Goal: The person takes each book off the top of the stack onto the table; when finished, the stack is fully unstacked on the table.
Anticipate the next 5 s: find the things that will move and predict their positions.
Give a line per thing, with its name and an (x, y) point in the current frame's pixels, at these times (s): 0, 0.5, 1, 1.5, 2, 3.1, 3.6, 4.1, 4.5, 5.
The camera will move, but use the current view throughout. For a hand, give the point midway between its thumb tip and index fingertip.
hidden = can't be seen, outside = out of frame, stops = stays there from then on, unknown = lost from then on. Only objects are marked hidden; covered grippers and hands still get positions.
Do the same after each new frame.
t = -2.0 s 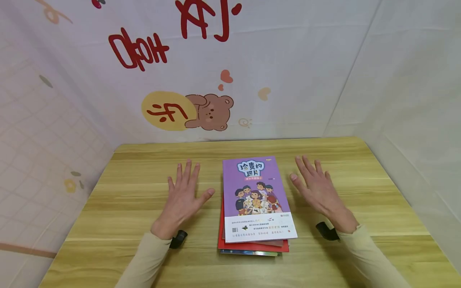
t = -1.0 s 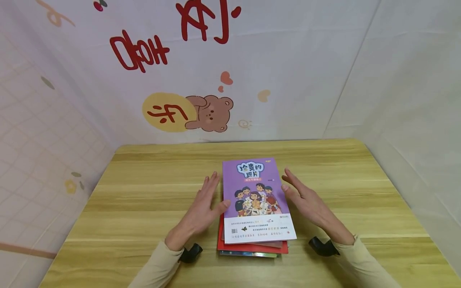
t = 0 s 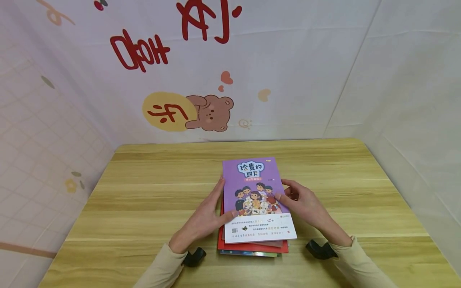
purple book with cartoon children: (256, 198) (257, 198) (271, 197) (292, 188) (315, 178) (349, 170) (355, 170) (357, 172) (356, 172) (353, 174)
right hand: (278, 189) (279, 189) (292, 182) (314, 176) (340, 168) (375, 161) (381, 163) (381, 166) (381, 169) (384, 168)

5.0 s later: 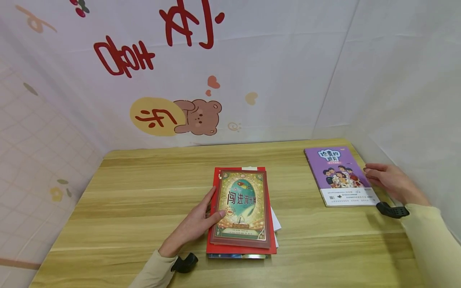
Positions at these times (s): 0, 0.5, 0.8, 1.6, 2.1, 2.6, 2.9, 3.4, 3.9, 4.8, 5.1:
brown book with gold and green cover: (241, 206) (241, 206) (241, 206) (241, 206) (241, 206) (241, 206) (242, 207) (242, 207) (244, 206) (256, 208) (261, 207)
right hand: (370, 168) (354, 172) (337, 173) (298, 185) (278, 193) (270, 196) (267, 197) (264, 198) (264, 198) (275, 198) (279, 198)

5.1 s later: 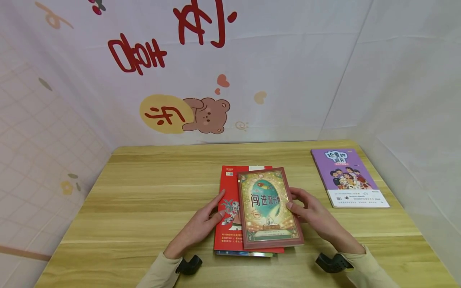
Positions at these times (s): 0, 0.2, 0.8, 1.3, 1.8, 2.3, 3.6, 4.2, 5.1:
brown book with gold and green cover: (268, 206) (271, 206) (293, 197) (314, 183) (313, 176) (303, 174) (292, 175) stops
red book with white title strip: (230, 210) (230, 210) (230, 210) (230, 210) (230, 210) (230, 210) (230, 210) (230, 210) (242, 209)
right hand: (287, 197) (291, 195) (317, 186) (342, 173) (336, 166) (322, 163) (318, 172) (284, 194) (273, 199)

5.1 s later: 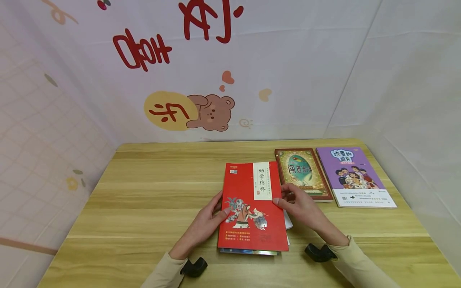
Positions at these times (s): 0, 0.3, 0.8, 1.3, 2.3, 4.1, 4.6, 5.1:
red book with white title strip: (253, 205) (255, 204) (265, 202) (279, 201) (330, 211) hidden hidden (394, 251)
right hand: (277, 197) (280, 195) (289, 191) (303, 191) (358, 201) unknown

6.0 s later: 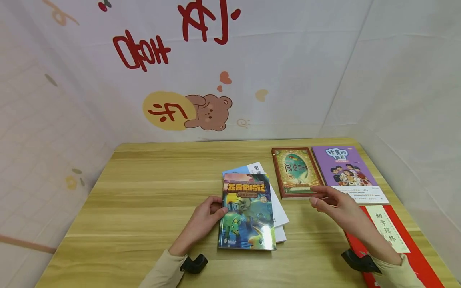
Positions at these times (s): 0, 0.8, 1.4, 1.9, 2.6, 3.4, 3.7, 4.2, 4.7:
colorful glossy comic book: (246, 210) (246, 210) (227, 210) (202, 201) (159, 173) (140, 159) (141, 159) (137, 163) (135, 167)
left hand: (225, 206) (227, 208) (208, 204) (182, 194) (137, 168) (118, 156) (118, 156) (115, 161) (115, 165)
right hand: (312, 196) (275, 194) (269, 200) stops

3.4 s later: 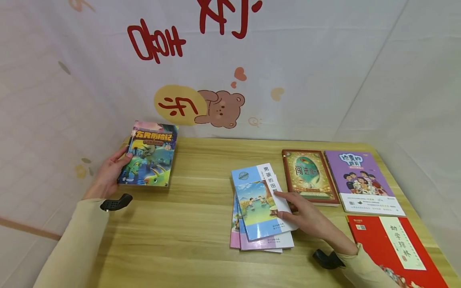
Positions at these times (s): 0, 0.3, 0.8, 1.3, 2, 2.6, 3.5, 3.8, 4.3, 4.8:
colorful glossy comic book: (150, 154) (150, 154) (146, 158) (144, 161) stops
light blue and white book: (261, 200) (261, 200) (261, 200) (261, 200) (261, 200) (261, 200) (261, 200) (258, 204) (254, 204) (242, 202)
left hand: (127, 149) (127, 149) (124, 153) (123, 157) (135, 155) (192, 173) (231, 204) (232, 205) (233, 207) (221, 199)

